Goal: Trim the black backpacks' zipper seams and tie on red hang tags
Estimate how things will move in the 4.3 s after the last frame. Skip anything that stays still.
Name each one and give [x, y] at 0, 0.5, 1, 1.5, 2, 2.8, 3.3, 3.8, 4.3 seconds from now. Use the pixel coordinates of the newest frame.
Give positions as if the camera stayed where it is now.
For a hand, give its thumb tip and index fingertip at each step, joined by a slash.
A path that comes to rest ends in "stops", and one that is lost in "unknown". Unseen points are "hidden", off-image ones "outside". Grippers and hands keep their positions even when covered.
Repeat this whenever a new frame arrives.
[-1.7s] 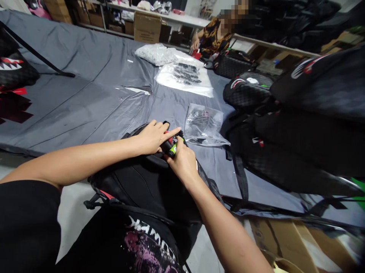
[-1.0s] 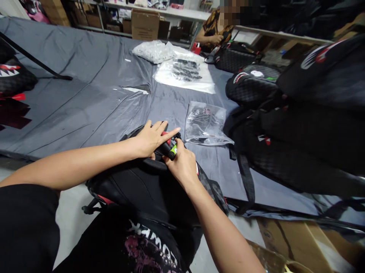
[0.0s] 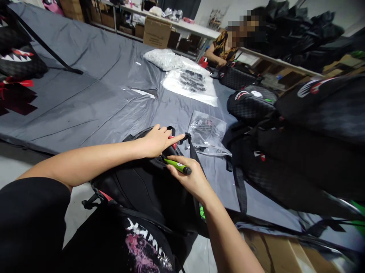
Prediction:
green pen-shaped trimming tool: [177, 165] [173, 164] [170, 166] [168, 163] [168, 163] [171, 164] stops
left hand: [163, 151]/[183, 135] [162, 146]/[182, 135] [163, 147]/[183, 135] [165, 145]/[182, 135] stops
right hand: [168, 165]/[164, 159] [164, 163]/[163, 157] [164, 162]/[163, 158] [161, 160]/[160, 156] stops

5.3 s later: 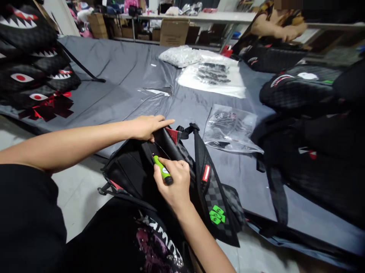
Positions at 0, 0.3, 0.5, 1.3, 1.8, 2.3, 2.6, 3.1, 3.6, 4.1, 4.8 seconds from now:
black checkered backpack: [157, 190] [157, 192] [158, 190] [158, 185] [154, 183] [154, 181] [155, 179] [155, 177] stops
green pen-shaped trimming tool: [163, 170] [165, 170] [165, 164] [160, 156] [149, 153] [146, 146] [148, 145] [150, 146] [149, 144] [155, 146] [148, 143]
left hand: [152, 139]/[175, 120] [147, 148]/[175, 116] [149, 143]/[174, 118] [141, 136]/[166, 115] [134, 137]/[147, 112] [137, 135]/[150, 114] [139, 134]/[151, 114] stops
right hand: [157, 166]/[156, 161] [158, 165]/[157, 160] [158, 162]/[158, 157] [153, 155]/[152, 149] [145, 154]/[145, 148] [143, 148]/[139, 141] [146, 147]/[142, 141] [148, 147]/[144, 141] [146, 146]/[142, 139] [153, 148]/[148, 142] [149, 146]/[144, 140]

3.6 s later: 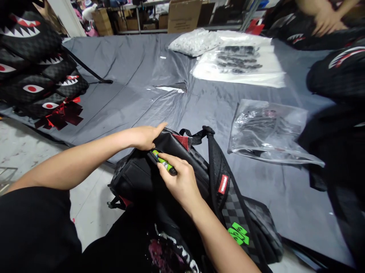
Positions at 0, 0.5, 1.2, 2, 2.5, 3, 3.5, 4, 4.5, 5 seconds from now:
black checkered backpack: [174, 203] [175, 202] [172, 201] [172, 202] [172, 202] [173, 201] [171, 200] [171, 199] [169, 198] [170, 191]
green pen-shaped trimming tool: [164, 162] [172, 165] [163, 161] [169, 163] [168, 163] [166, 161] [166, 162] [165, 161] [165, 161] [341, 193]
right hand: [161, 164]/[156, 156] [170, 168]/[164, 160] [164, 165]/[158, 157] [167, 165]/[161, 157] [167, 165]/[162, 157] [163, 162]/[162, 155] [167, 161]/[165, 157] [166, 160]/[164, 156] [165, 161]/[163, 156] [318, 174]/[320, 165]

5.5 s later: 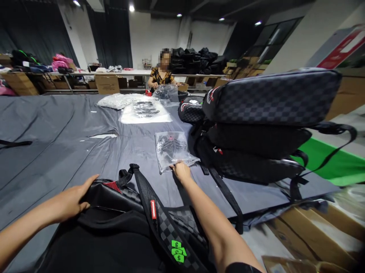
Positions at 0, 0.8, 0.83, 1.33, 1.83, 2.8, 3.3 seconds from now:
black checkered backpack: [123, 235] [116, 251] [113, 254] outside outside outside hidden
green pen-shaped trimming tool: [186, 195] [169, 227] [163, 229] hidden hidden hidden hidden
small black and magenta card: hidden [135, 190] [130, 189] [99, 222] hidden hidden hidden
left hand: [87, 201]/[97, 175] [94, 201]/[96, 175] [94, 200]/[95, 176] [83, 235]/[75, 193] [83, 232]/[74, 194] unknown
right hand: [172, 165]/[176, 167] [145, 189]/[146, 191] [139, 192]/[140, 193] [111, 218]/[110, 224] [81, 220]/[79, 219] outside [358, 119]/[338, 78]

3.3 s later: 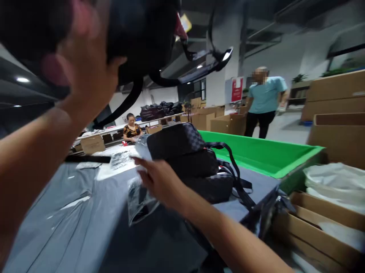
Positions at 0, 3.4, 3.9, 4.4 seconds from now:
left hand: [113, 115]/[110, 96] outside outside outside

